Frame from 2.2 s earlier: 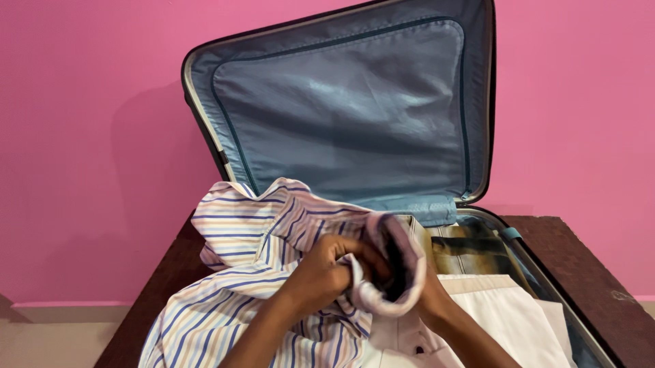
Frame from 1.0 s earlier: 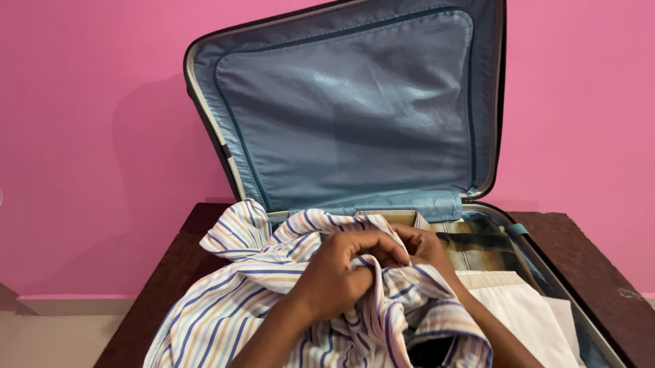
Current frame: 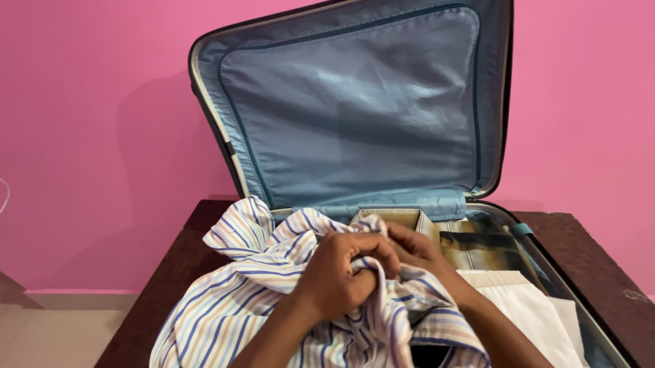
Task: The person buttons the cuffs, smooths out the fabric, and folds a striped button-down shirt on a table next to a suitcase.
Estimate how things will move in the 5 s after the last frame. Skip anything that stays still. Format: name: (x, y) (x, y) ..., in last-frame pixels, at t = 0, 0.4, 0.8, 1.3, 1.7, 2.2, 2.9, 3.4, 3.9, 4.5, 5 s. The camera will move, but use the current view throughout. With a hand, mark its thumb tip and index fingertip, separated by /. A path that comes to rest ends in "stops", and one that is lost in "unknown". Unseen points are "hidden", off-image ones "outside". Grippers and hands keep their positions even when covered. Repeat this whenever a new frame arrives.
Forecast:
striped button-down shirt: (297, 291) (305, 283) (300, 293) (298, 294) (306, 290) (305, 297) (326, 296) (321, 307) (341, 301) (341, 310) (328, 297)
left hand: (369, 274)/(389, 272) (348, 233)/(353, 195) (381, 265)/(402, 267) (378, 271)/(399, 272) (364, 242)/(367, 189) (369, 254)/(386, 246) (361, 243)/(370, 231) (357, 250)/(367, 240) (367, 248)/(374, 210) (372, 250)/(394, 215) (344, 229)/(351, 199)
right hand: (386, 240)/(370, 232) (443, 203)/(422, 198) (391, 246)/(376, 210) (388, 246)/(377, 237) (417, 216)/(422, 195) (385, 255)/(375, 214) (432, 196)/(422, 201) (404, 234)/(380, 229) (441, 199)/(431, 203) (413, 243)/(395, 233) (421, 220)/(406, 204)

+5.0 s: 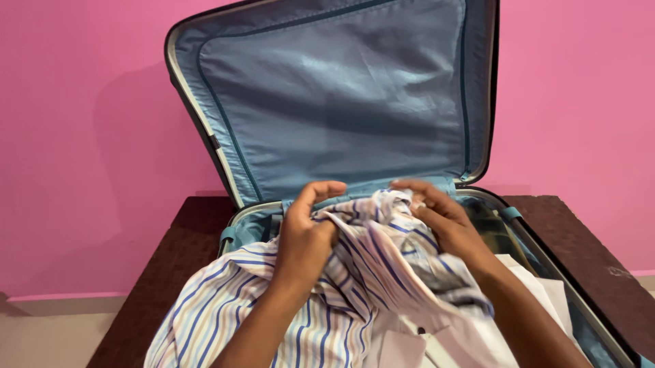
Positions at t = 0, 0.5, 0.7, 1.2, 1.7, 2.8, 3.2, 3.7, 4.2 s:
striped button-down shirt: (322, 291) (308, 299) (305, 300) (309, 283) (291, 255) hidden (472, 221) (467, 133) (576, 74)
left hand: (337, 223)/(343, 192) (326, 218)/(320, 201) (312, 236)/(304, 215) (249, 199)/(241, 173) (51, 40)/(148, 37) unknown
right hand: (415, 211)/(400, 196) (371, 263)/(371, 206) (374, 238)/(378, 213) (398, 177)/(394, 160) (501, 96)/(457, 74) unknown

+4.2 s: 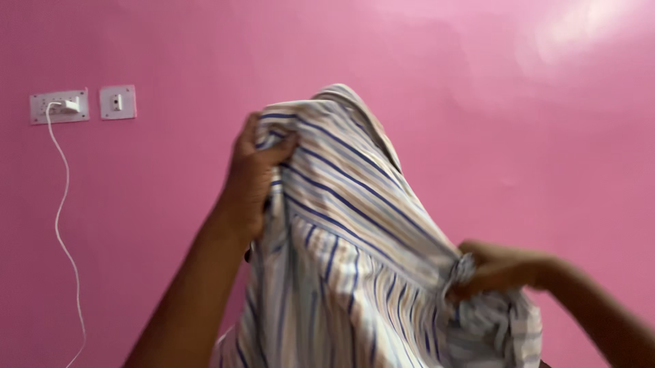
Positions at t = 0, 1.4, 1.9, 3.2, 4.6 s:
striped button-down shirt: (358, 261) (390, 296) (362, 355) (335, 363) (338, 365)
left hand: (296, 133)/(278, 108) (286, 210)/(262, 215) (279, 271)/(262, 265) (300, 367)/(290, 344) outside/(324, 356)
right hand: (447, 299)/(450, 267) (496, 217)/(490, 200) (461, 274)/(460, 264) (375, 353)/(372, 330) outside/(371, 358)

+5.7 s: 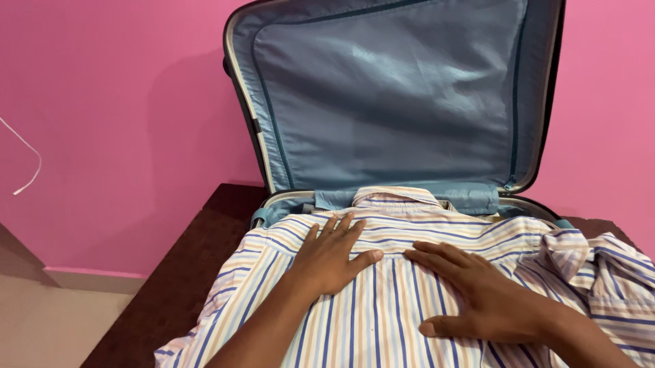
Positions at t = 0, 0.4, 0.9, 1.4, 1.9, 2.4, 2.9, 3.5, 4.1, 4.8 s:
striped button-down shirt: (394, 296) (382, 291) (382, 291) (382, 291) (382, 291) (382, 291) (382, 291) (415, 280) (411, 266) (405, 271)
left hand: (379, 253)/(359, 221) (375, 252)/(358, 222) (380, 249)/(362, 217) (374, 251)/(359, 220) (375, 251)/(358, 221) (377, 251)/(360, 220) (378, 248)/(359, 218) (346, 221)/(323, 186) (348, 203)/(346, 202) (330, 218)/(329, 206)
right hand: (421, 326)/(409, 250) (388, 350)/(377, 312) (407, 309)/(396, 259) (399, 347)/(373, 286) (365, 336)/(357, 318) (380, 303)/(375, 296) (465, 221)/(479, 196) (469, 233)/(470, 207) (480, 231)/(474, 206) (469, 252)/(460, 239)

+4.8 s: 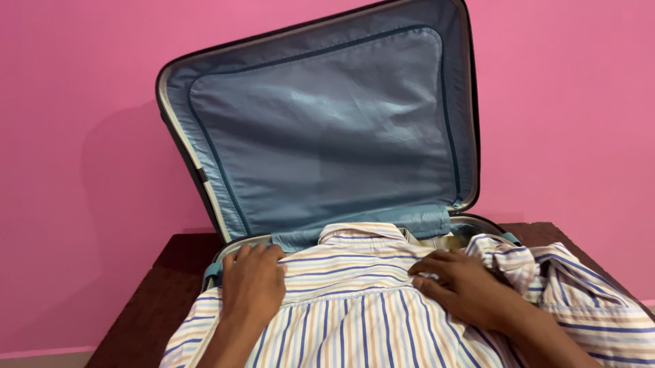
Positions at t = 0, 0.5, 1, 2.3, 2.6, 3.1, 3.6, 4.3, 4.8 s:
striped button-down shirt: (358, 312) (359, 302) (365, 310) (373, 367) outside outside (391, 365) (380, 323) (391, 317)
left hand: (283, 266)/(282, 254) (268, 238)/(268, 236) (395, 292)/(385, 252) (459, 356)/(450, 297) (459, 355)/(450, 297) (455, 355)/(448, 296) (446, 345)/(442, 294) (441, 338)/(437, 294) (418, 310)/(409, 274)
right hand: (417, 279)/(409, 267) (411, 279)/(408, 253) (411, 273)/(410, 247) outside/(569, 346) outside/(615, 360) outside (521, 355)/(510, 325) (448, 279)/(469, 267) (447, 264)/(465, 254)

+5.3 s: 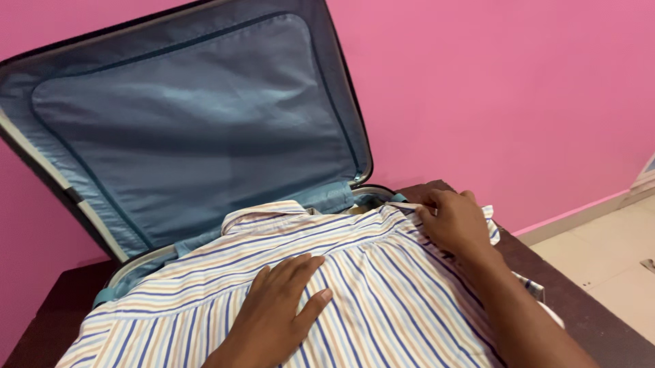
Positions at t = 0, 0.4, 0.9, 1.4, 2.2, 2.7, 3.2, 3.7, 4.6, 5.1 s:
striped button-down shirt: (333, 294) (344, 283) (353, 281) (341, 280) (338, 278) (329, 283) (313, 286) (265, 336) (254, 343) (255, 348)
left hand: (325, 295)/(320, 257) (327, 291)/(322, 257) (427, 242)/(409, 208) (427, 246)/(410, 212) (423, 269)/(403, 219) (416, 264)/(403, 229) (380, 253)/(373, 235) (267, 286)/(309, 292) (255, 345)/(265, 300) (252, 333)/(259, 318)
right hand: (420, 207)/(425, 202) (435, 187)/(439, 186) (433, 178)/(441, 186) (479, 196)/(484, 200) (434, 174)/(422, 185) (432, 209)/(437, 217) (458, 164)/(436, 153) (418, 251)/(410, 273) (323, 312)/(335, 302) outside/(333, 354)

